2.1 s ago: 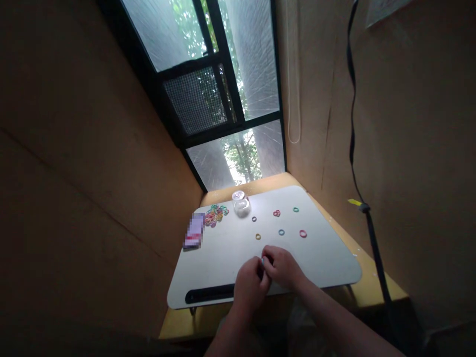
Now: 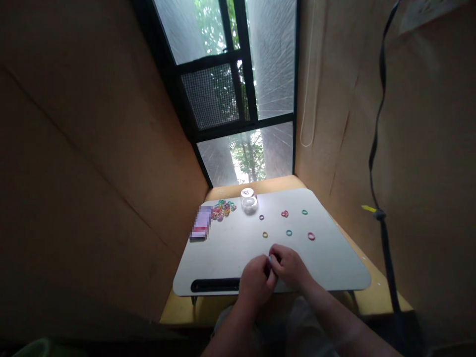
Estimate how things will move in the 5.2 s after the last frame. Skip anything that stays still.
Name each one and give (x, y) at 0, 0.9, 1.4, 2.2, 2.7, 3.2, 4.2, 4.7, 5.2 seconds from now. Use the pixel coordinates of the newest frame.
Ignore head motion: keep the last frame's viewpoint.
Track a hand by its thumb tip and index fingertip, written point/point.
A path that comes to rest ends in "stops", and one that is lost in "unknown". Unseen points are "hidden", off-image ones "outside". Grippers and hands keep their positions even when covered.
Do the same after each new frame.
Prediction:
left hand: (271, 267)/(270, 272) (270, 267)/(270, 272) (270, 267)/(269, 273) (271, 267)/(270, 273) (272, 268)/(271, 272) (270, 263)/(271, 265) (266, 258)/(266, 264) stops

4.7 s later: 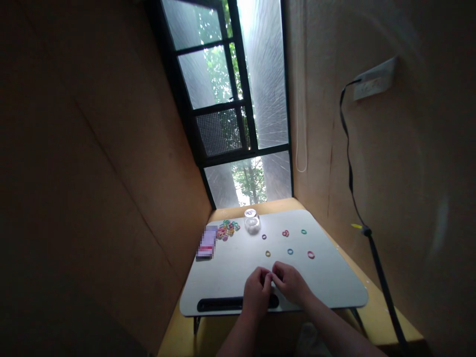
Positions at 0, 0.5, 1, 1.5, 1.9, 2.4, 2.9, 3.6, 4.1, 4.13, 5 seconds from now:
left hand: (269, 274)/(272, 278) (269, 277)/(272, 280) (271, 280)/(273, 279) (272, 282)/(273, 281) (272, 283)/(273, 283) (271, 279)/(272, 278) (271, 280)/(272, 280) (273, 283)/(272, 281) (274, 281)/(273, 282) (275, 281)/(273, 282) (280, 278)/(276, 285)

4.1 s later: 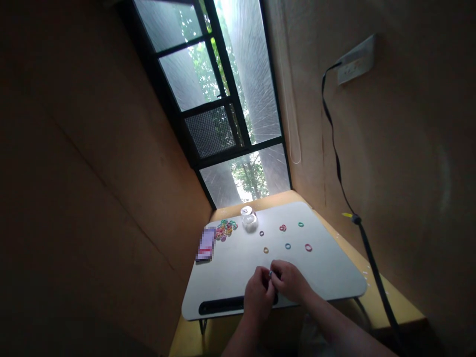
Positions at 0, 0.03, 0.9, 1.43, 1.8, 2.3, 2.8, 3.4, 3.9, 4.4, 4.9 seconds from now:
left hand: (271, 278)/(270, 278) (271, 278)/(270, 278) (276, 274)/(273, 281) (269, 270)/(271, 272) (266, 270)/(269, 274) (265, 271)/(267, 275) (264, 271)/(267, 274) (267, 274)/(268, 276) (266, 274)/(268, 277) (266, 276)/(268, 277) (266, 278)/(269, 278)

